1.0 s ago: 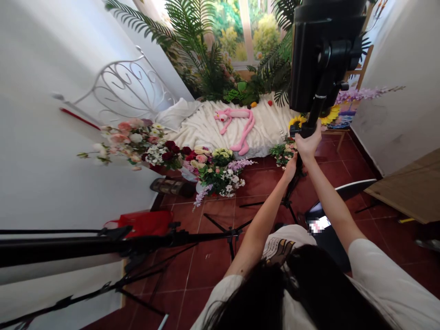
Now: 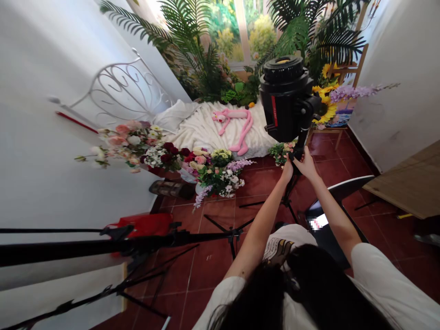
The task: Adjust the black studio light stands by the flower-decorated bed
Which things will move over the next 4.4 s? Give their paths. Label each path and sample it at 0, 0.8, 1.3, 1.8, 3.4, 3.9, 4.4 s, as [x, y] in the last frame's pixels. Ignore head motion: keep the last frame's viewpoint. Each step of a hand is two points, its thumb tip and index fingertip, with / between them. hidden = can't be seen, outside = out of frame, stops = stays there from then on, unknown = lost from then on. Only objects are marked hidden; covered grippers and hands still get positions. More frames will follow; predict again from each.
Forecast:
left hand: [289, 151]/[297, 152] [292, 153]/[300, 158] [292, 156]/[299, 160] [293, 153]/[299, 159] [270, 185]/[275, 188] [174, 267]/[181, 262] [156, 248]/[165, 230]
right hand: [290, 154]/[297, 147] [295, 171]/[306, 177] [302, 164]/[304, 180] [295, 170]/[307, 177] [296, 168]/[304, 181] [275, 186]/[281, 193] [236, 203]/[247, 205]

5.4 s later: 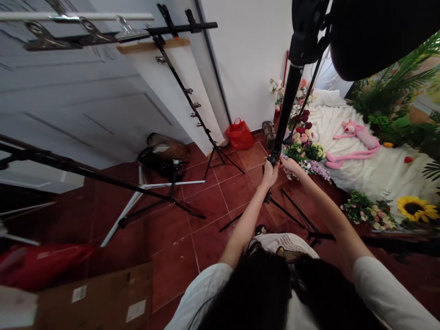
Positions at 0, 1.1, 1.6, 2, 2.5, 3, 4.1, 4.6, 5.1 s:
black light stand with softbox: [287, 105] [287, 106] [286, 105] [287, 104] [288, 100] [293, 86] stops
left hand: [278, 162]/[277, 160] [278, 162]/[277, 159] [277, 162]/[277, 158] [277, 163]/[276, 157] [278, 163]/[274, 156] [279, 151]/[280, 161] stops
right hand: [275, 155]/[280, 166] [277, 160]/[281, 164] [278, 163]/[279, 161] [274, 170]/[272, 156] [263, 148]/[271, 150] [263, 134]/[270, 127] [281, 165]/[276, 161] [277, 156]/[278, 155] unknown

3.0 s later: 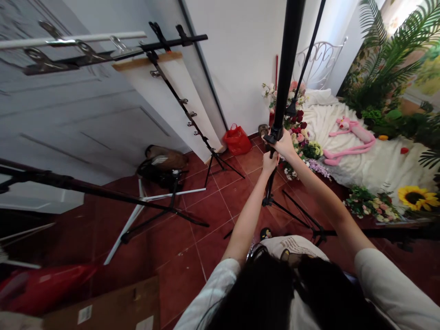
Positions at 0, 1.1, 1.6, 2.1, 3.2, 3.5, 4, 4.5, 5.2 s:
black light stand with softbox: [283, 87] [282, 89] [281, 89] [283, 89] [283, 92] [283, 92] [289, 94] [295, 89] [340, 154]
left hand: [276, 151]/[278, 161] [276, 153]/[276, 163] [276, 153]/[276, 163] [277, 153]/[276, 163] [277, 153]/[275, 163] [276, 153]/[276, 163] [274, 153]/[275, 163] [276, 152]/[272, 159] [349, 196]/[350, 189]
right hand: [259, 136]/[265, 128] [280, 165]/[275, 161] [275, 156]/[276, 156] unknown

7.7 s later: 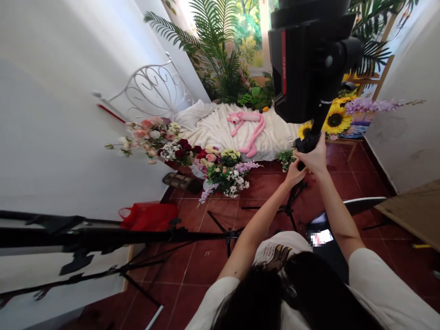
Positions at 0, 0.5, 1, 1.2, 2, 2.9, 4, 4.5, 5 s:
black light stand with red-striped LED head: [320, 117] [316, 121] [314, 127] [314, 127] [318, 125] [317, 127] stops
right hand: [293, 148]/[307, 132] [300, 163]/[312, 150] [299, 184]/[306, 188] [296, 191]/[305, 187] [304, 181]/[305, 194] [296, 181]/[307, 194] [297, 182]/[308, 191] [296, 183]/[307, 191] [298, 186]/[301, 198]

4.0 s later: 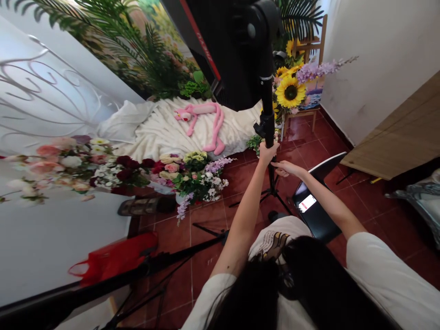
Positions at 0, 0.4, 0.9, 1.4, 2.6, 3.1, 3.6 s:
black light stand with red-striped LED head: [267, 105] [267, 104] [268, 102] [258, 165] stops
left hand: [279, 143]/[273, 150] [279, 147]/[276, 153] [257, 195]/[258, 197] [166, 264]/[168, 267] [104, 280]/[140, 260] [107, 280]/[142, 258] [110, 278]/[143, 257]
right hand: [269, 163]/[282, 168] [269, 164]/[281, 168] [272, 166]/[278, 176] [256, 192]/[266, 196] [153, 248]/[148, 250] [153, 243]/[152, 246] [152, 245]/[147, 246]

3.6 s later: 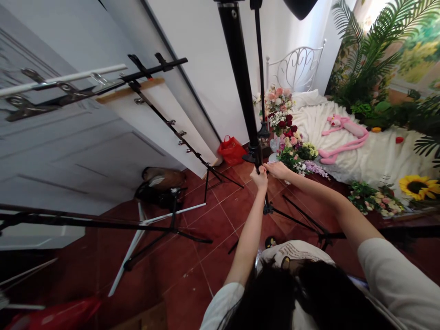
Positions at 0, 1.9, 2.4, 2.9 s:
black light stand with softbox: [246, 99] [252, 115] [253, 121] [253, 120]
left hand: [258, 165]/[264, 171] [270, 171]/[262, 167] unknown
right hand: [268, 170]/[265, 168] [249, 161]/[253, 156] [248, 168]/[252, 159] [268, 178]/[263, 171]

